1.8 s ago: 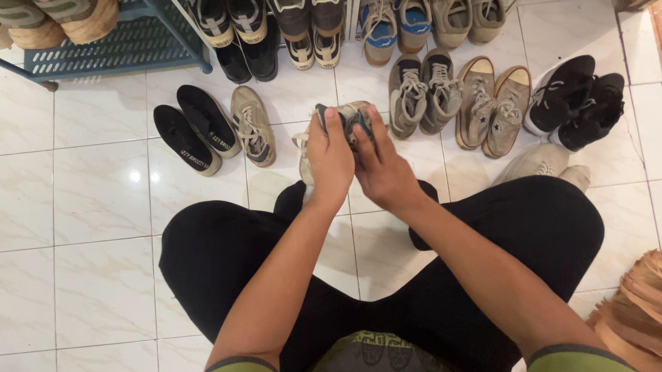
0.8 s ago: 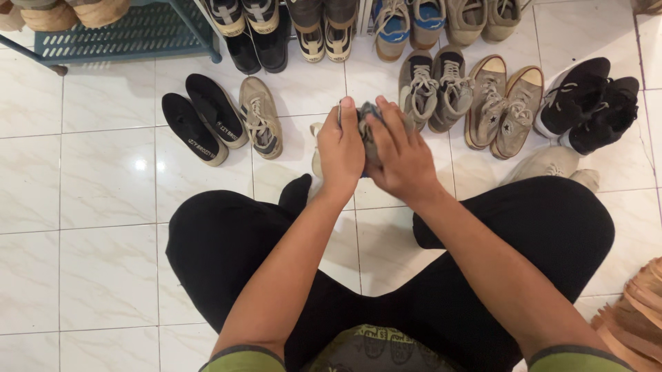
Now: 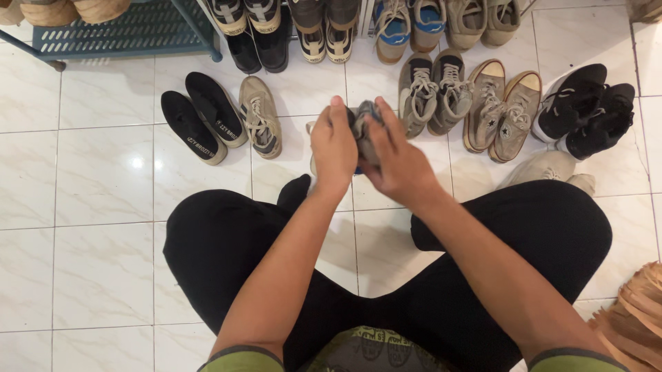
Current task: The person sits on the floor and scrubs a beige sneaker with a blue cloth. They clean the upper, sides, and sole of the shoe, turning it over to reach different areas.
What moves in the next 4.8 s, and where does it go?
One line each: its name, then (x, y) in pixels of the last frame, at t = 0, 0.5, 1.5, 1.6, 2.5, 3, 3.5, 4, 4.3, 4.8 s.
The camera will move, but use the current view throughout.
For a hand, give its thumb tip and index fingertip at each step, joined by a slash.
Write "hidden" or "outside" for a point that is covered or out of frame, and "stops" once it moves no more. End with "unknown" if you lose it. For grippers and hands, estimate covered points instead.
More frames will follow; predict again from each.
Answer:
beige sneaker with navy stripes: (335, 141) (330, 147) (327, 150) (323, 151) (331, 151) (337, 144) (332, 148) (331, 142) (329, 149) (337, 143)
blue and grey cloth: (366, 134) (369, 143) (369, 147) (376, 155) (373, 152) (366, 139) (386, 154) (364, 140) (380, 149) (361, 143)
left hand: (334, 100)/(349, 122) (341, 103)/(351, 125) (337, 103)/(349, 122) (354, 108)/(358, 123) (351, 107)/(360, 127) (341, 101)/(355, 120) (363, 112)/(365, 132) (332, 98)/(344, 121) (349, 108)/(356, 132) (327, 97)/(344, 123)
right hand: (361, 165)/(371, 119) (362, 156)/(384, 108) (362, 158)/(377, 113) (375, 139)/(377, 118) (364, 150)/(380, 111) (363, 165)/(364, 122) (385, 117)/(382, 130) (358, 163)/(372, 118) (387, 114)/(378, 126) (361, 166)/(358, 125)

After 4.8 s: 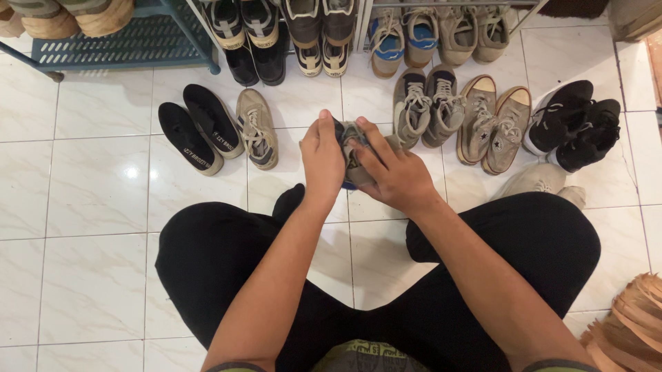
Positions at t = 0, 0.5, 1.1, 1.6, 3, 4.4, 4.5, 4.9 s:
beige sneaker with navy stripes: (333, 157) (326, 162) (335, 160) (338, 159) (339, 151) (329, 172) stops
blue and grey cloth: (357, 157) (376, 171) (366, 160) (369, 162) (369, 157) (376, 176) (373, 172) (368, 172)
left hand: (324, 112)/(340, 137) (356, 128)/(360, 142) (340, 121)/(351, 141) (346, 124)/(359, 135) (324, 118)/(339, 140) (352, 132)/(362, 146) (348, 125)/(357, 142) (337, 125)/(347, 147)
right hand: (357, 179)/(354, 140) (373, 140)/(371, 142) (357, 179)/(368, 131) (360, 179)/(371, 127) (361, 172)/(385, 121) (367, 147)/(369, 138) (363, 162)/(377, 125) (365, 156)/(379, 131)

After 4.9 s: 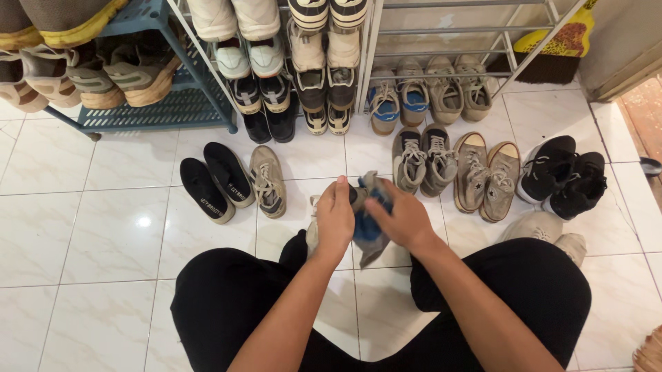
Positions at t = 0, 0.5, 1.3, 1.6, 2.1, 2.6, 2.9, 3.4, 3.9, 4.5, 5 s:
beige sneaker with navy stripes: (335, 217) (343, 209) (343, 205) (345, 204) (343, 205) (329, 221) (330, 210) (362, 222) (343, 191) (352, 191) (340, 171)
blue and grey cloth: (370, 219) (365, 211) (364, 209) (369, 214) (368, 206) (373, 222) (374, 220) (397, 216) (381, 219) (387, 199) (368, 219)
left hand: (341, 177)/(351, 196) (337, 178)/(353, 192) (332, 173)/(349, 187) (336, 174)/(349, 185) (328, 173)/(345, 184) (351, 182)/(357, 201) (358, 181)/(357, 195) (372, 198)/(359, 198) (373, 201)/(352, 202) (360, 181)/(348, 197) (347, 169)/(336, 188)
right hand: (367, 204)/(379, 182) (361, 233)/(367, 194) (362, 236)/(361, 189) (364, 219)/(382, 180) (362, 233)/(377, 182) (367, 215)/(375, 196) (369, 206)/(376, 194) (387, 186)/(387, 192) (374, 202)/(372, 188) (386, 187)/(399, 177) (366, 221)/(365, 195)

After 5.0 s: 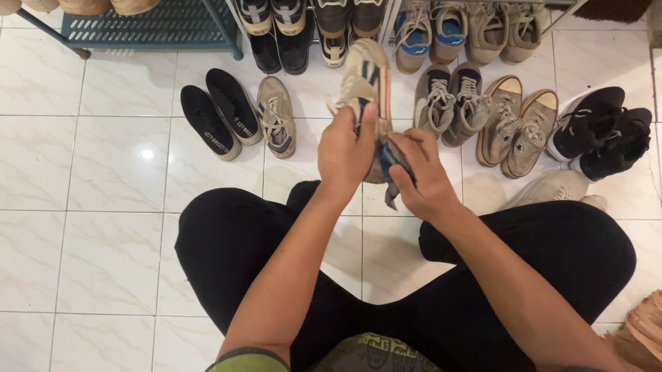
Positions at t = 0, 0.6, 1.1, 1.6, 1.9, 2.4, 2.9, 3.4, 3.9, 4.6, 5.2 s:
beige sneaker with navy stripes: (365, 107) (393, 111) (384, 111) (364, 102) (391, 122) (377, 110) (363, 106) (394, 128) (374, 108) (367, 101) (359, 99)
blue and grey cloth: (393, 165) (417, 141) (412, 142) (396, 164) (416, 139) (409, 154) (393, 177) (423, 132) (407, 161) (398, 167) (391, 177)
left hand: (375, 105)/(359, 128) (402, 127)/(382, 142) (397, 124)/(379, 140) (370, 107)/(363, 129) (398, 126)/(384, 143) (391, 118)/(376, 135) (370, 109)/(362, 131) (406, 133)/(390, 151) (389, 122)/(377, 138) (377, 113)/(369, 131) (372, 111)/(360, 131)
right hand: (390, 168)/(393, 137) (413, 135)/(424, 121) (415, 134)/(412, 117) (391, 173)/(393, 154) (412, 135)/(418, 121) (406, 155)/(407, 135) (390, 181)/(397, 156) (419, 133)/(423, 115) (402, 153)/(403, 132) (396, 167)/(395, 141) (388, 180)/(388, 150)

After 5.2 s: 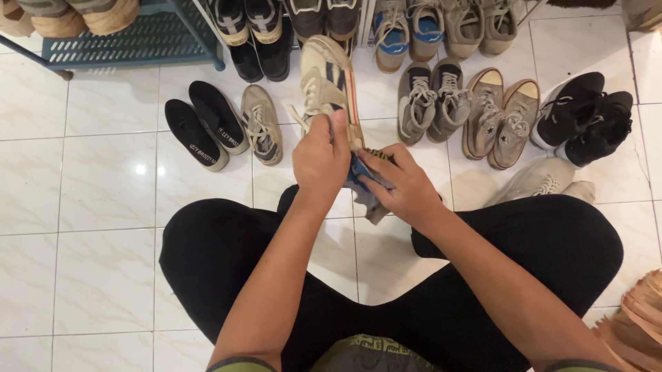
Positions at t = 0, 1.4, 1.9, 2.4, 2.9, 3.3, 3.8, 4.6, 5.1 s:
beige sneaker with navy stripes: (329, 105) (366, 130) (332, 121) (361, 127) (356, 124) (364, 132) (375, 138) (370, 129) (339, 113)
blue and grey cloth: (367, 180) (392, 140) (364, 169) (387, 153) (387, 164) (389, 159) (404, 135) (396, 140) (366, 180)
left hand: (343, 116)/(334, 137) (373, 132)/(362, 149) (337, 116)/(337, 132) (374, 136)/(362, 151) (373, 138)/(362, 150) (378, 142)/(366, 156) (395, 154)/(379, 165) (382, 144)/(370, 158) (347, 119)/(342, 141)
right hand: (366, 183)/(362, 153) (394, 139)/(394, 123) (370, 176)/(364, 144) (386, 147)/(386, 116) (387, 152)/(385, 117) (388, 149)/(392, 120) (406, 133)/(411, 101) (398, 142)/(399, 107) (367, 187)/(367, 148)

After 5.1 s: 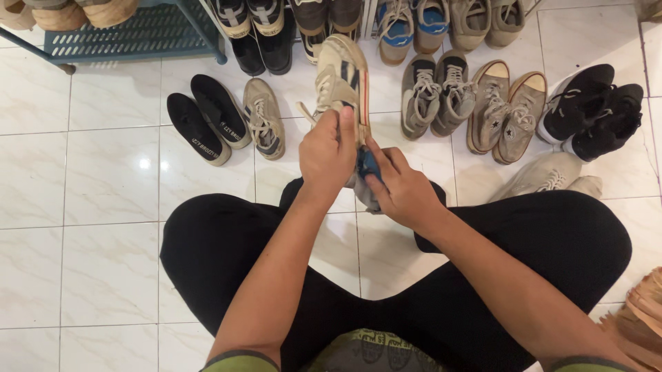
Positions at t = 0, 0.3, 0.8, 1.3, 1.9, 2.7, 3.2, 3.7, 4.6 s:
beige sneaker with navy stripes: (341, 105) (370, 119) (397, 131) (414, 117) (379, 118) (376, 120) (383, 126) (388, 126) (390, 126)
blue and grey cloth: (368, 174) (392, 140) (430, 125) (447, 126) (405, 136) (391, 148) (408, 134) (427, 118) (431, 107)
left hand: (350, 111)/(344, 133) (377, 132)/(368, 149) (411, 171)/(390, 172) (401, 180)/(387, 166) (387, 120)/(359, 123) (377, 130)/(364, 136) (390, 141)/(373, 144) (400, 152)/(380, 147) (402, 149)/(382, 142)
right hand: (369, 180)/(369, 141) (396, 149)/(394, 111) (435, 114)/(411, 110) (461, 113)/(412, 103) (401, 143)/(425, 104) (390, 144)/(405, 103) (419, 125)/(437, 97) (442, 107)/(464, 75) (452, 97)/(461, 64)

